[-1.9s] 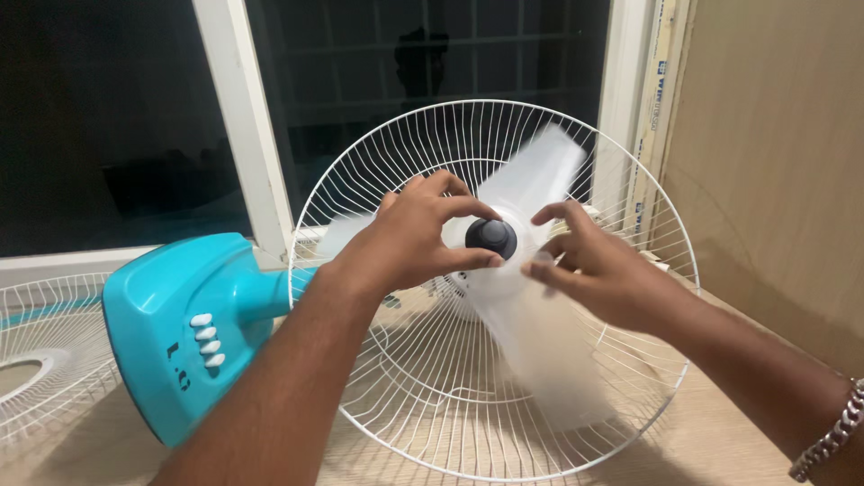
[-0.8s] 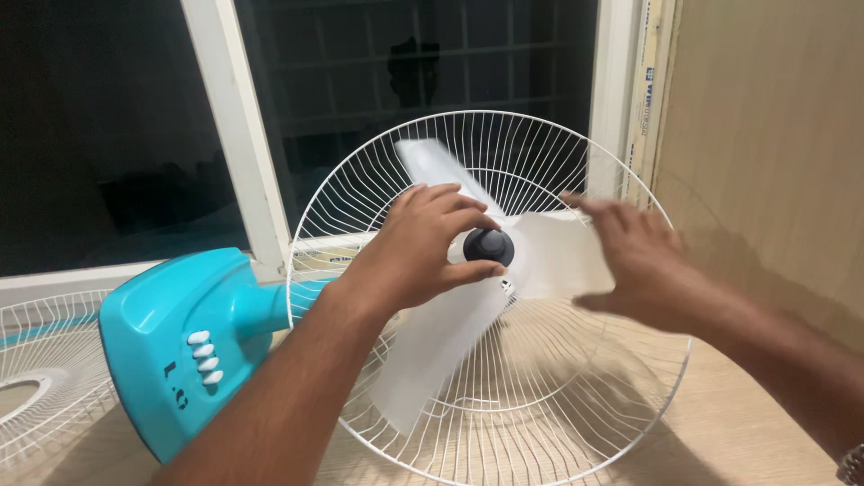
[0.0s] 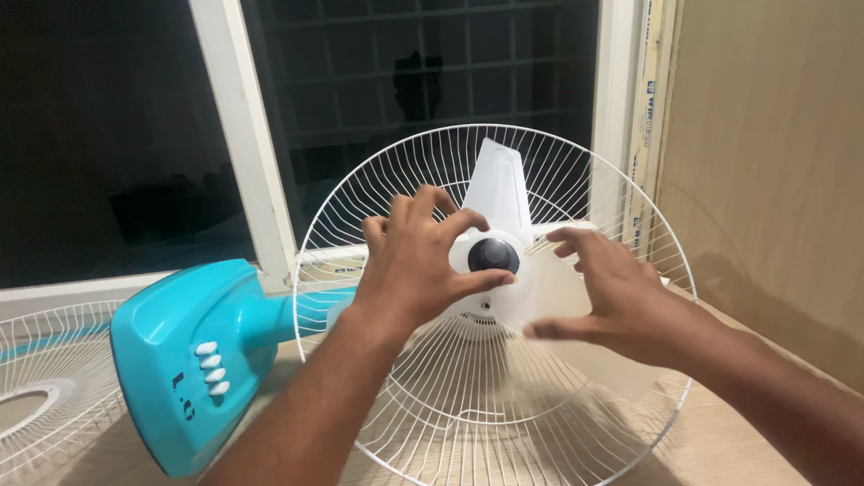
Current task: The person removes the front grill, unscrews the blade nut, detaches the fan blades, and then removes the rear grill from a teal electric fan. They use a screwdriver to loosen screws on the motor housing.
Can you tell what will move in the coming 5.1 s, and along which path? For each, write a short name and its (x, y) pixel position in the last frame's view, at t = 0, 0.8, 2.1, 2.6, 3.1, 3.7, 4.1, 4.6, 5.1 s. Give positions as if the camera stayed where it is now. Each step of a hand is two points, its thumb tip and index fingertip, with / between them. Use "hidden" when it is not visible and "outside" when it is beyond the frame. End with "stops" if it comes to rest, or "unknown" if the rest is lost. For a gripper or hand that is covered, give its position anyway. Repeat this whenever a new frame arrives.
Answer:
translucent three-blade fan propeller: (521, 281) (526, 272) (524, 283) (518, 280) (522, 273) (524, 278) (532, 265) (528, 268) (531, 274)
left hand: (509, 294)/(479, 231) (517, 273)/(487, 238) (519, 292)/(462, 196) (481, 292)/(492, 194) (496, 288)/(504, 214) (509, 293)/(502, 206) (517, 293)/(512, 216) (543, 298)/(532, 203) (536, 307)/(540, 211)
right hand: (526, 332)/(555, 240) (560, 363)/(563, 246) (555, 327)/(557, 308) (572, 238)/(593, 246) (548, 267)/(581, 281) (570, 258)/(596, 209) (555, 267)/(591, 262) (563, 266)/(586, 205) (562, 288)/(584, 243)

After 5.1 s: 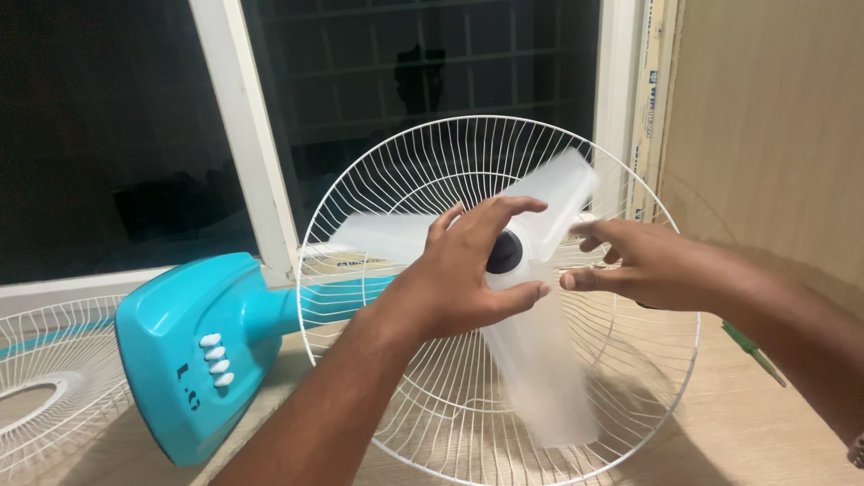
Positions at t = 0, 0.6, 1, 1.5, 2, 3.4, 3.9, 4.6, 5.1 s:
translucent three-blade fan propeller: (532, 267) (529, 270) (533, 257) (534, 252) (477, 276) (472, 249) (471, 245) (465, 244) (478, 251)
left hand: (537, 300)/(541, 204) (537, 297)/(527, 207) (523, 283)/(512, 201) (528, 293)/(526, 214) (500, 275)/(477, 212) (366, 265)/(359, 249) (367, 274)/(352, 246) (423, 289)/(421, 237) (501, 288)/(471, 209)
right hand: (563, 281)/(585, 236) (566, 349)/(585, 346) (575, 234)/(606, 195) (548, 274)/(589, 273) (519, 269)/(497, 225) (499, 265)/(537, 233) (498, 272)/(489, 234) (501, 267)/(491, 222) (515, 256)/(550, 238)

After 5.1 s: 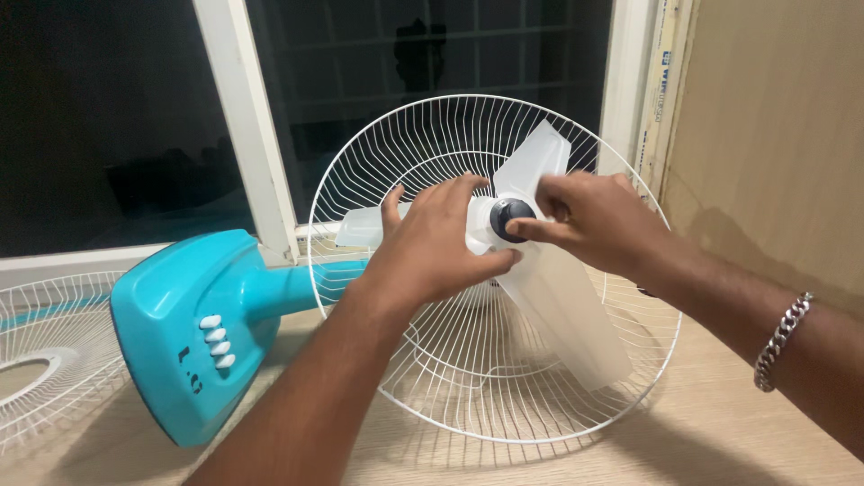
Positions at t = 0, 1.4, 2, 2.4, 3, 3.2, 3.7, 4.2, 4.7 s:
translucent three-blade fan propeller: (489, 229) (507, 223) (511, 206) (511, 206) (524, 235) stops
black blade nut: (512, 220) (522, 405) (532, 291) (572, 251) (713, 220) (681, 266) (651, 286) (663, 290) hidden
left hand: (507, 271)/(477, 189) (531, 465)/(553, 415) (549, 290)/(536, 278) (577, 222)/(560, 233) (527, 196)/(506, 172) (525, 196)/(506, 175) (528, 196)/(516, 187) (529, 199)/(515, 190) (530, 205)/(494, 162)
right hand: (520, 239)/(556, 221) (530, 242)/(546, 214) (573, 236)/(559, 241) (580, 245)/(571, 236) (728, 216)/(711, 231) (700, 264)/(692, 274) (667, 283)/(670, 288) (659, 290)/(678, 289) (674, 261)/(681, 268)

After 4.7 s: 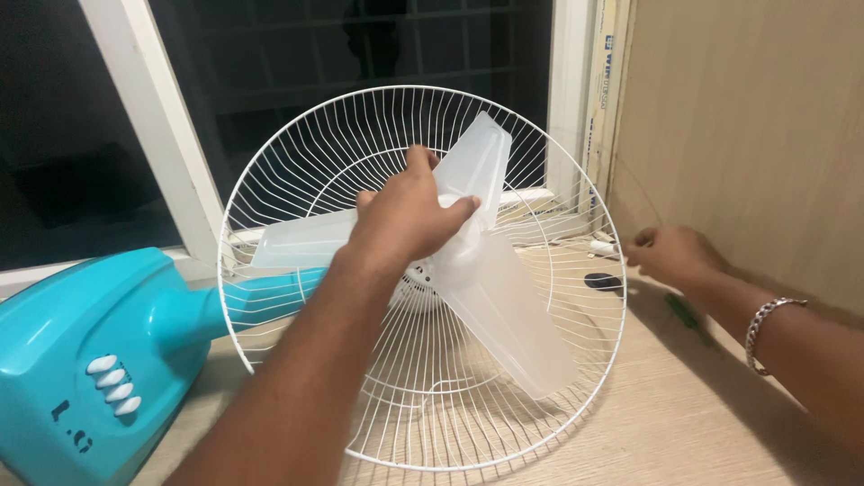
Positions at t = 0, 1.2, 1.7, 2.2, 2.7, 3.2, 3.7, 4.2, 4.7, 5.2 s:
translucent three-blade fan propeller: (462, 238) (444, 239) (442, 237) (442, 233) (440, 221) (355, 156) (259, 185) (213, 194) outside outside
left hand: (474, 205)/(434, 161) (445, 234)/(428, 240) (444, 238)/(424, 247) (445, 234)/(423, 238) (429, 217)/(428, 229) (344, 170)/(343, 160) (107, 208)/(188, 200) outside outside outside
right hand: (624, 250)/(631, 255) (466, 222)/(479, 218) (453, 236)/(476, 229) (461, 228)/(481, 226) (456, 196)/(475, 206) (413, 186)/(464, 128) (413, 226)/(410, 231) (372, 204)/(376, 196) (356, 169)/(376, 186) (304, 196)/(336, 218)

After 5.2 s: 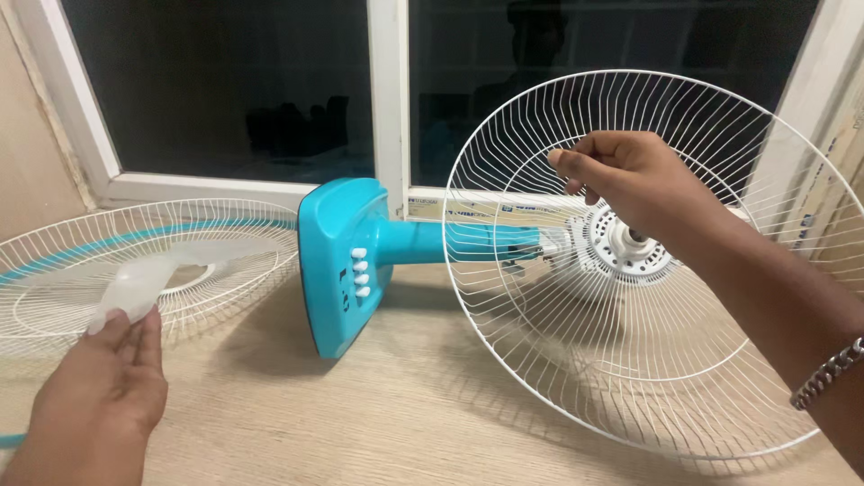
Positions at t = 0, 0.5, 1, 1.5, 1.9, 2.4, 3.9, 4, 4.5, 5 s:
translucent three-blade fan propeller: (146, 273) (144, 278) (165, 269) stops
teal fan body with white rear grill: (386, 243) (386, 243) (386, 243) (381, 246) (371, 238) (395, 252) (403, 246) (401, 245) (407, 246) (409, 245)
left hand: (111, 319)/(119, 320) (91, 319)/(125, 306) (305, 147)/(288, 153) (458, 216)/(460, 204) (458, 214)/(462, 202) (623, 283)/(633, 222) (626, 276)/(639, 236) (624, 266)/(638, 239) (617, 260)/(630, 233) (629, 266)/(634, 232)
right hand: (552, 159)/(563, 186) (586, 159)/(591, 180) (678, 175)/(683, 196) (667, 242)/(652, 208) (666, 236)/(655, 224) (666, 225)/(656, 203) (650, 224)/(651, 216) (648, 226)/(649, 217) (650, 227)/(659, 221) (652, 222)/(659, 220)

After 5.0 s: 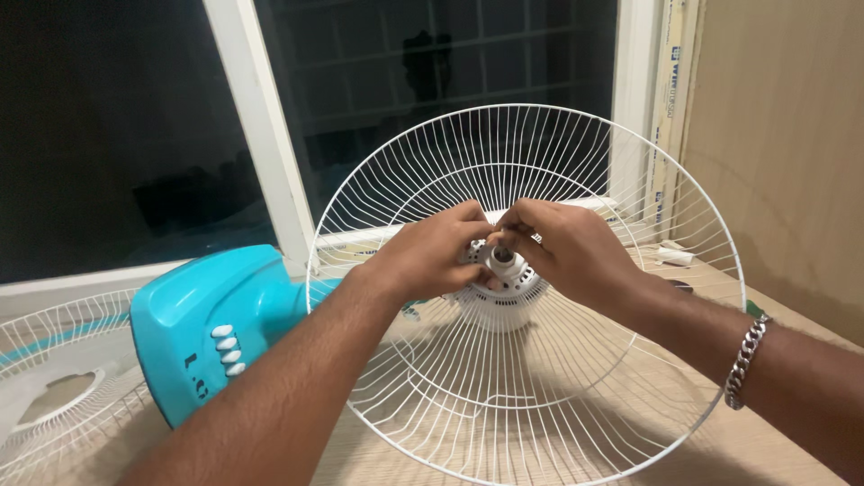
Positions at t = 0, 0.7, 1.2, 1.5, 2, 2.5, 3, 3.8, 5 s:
teal fan body with white rear grill: (273, 308) (245, 272) (241, 257) (239, 257) (386, 290) (386, 292) (388, 293) (251, 290) (253, 295)
left hand: (495, 281)/(497, 247) (478, 303)/(499, 256) (477, 302)/(506, 264) (485, 300)/(511, 246) (481, 300)/(493, 267) (484, 296)/(502, 266) (493, 290)/(511, 255) (510, 296)/(520, 251) (476, 294)/(498, 238)
right hand: (504, 238)/(510, 234) (501, 251)/(492, 235) (508, 257)/(500, 244) (509, 245)/(497, 237) (523, 252)/(501, 242) (524, 248)/(505, 247) (522, 249)/(509, 241) (521, 246)/(508, 231) (502, 255)/(490, 243)

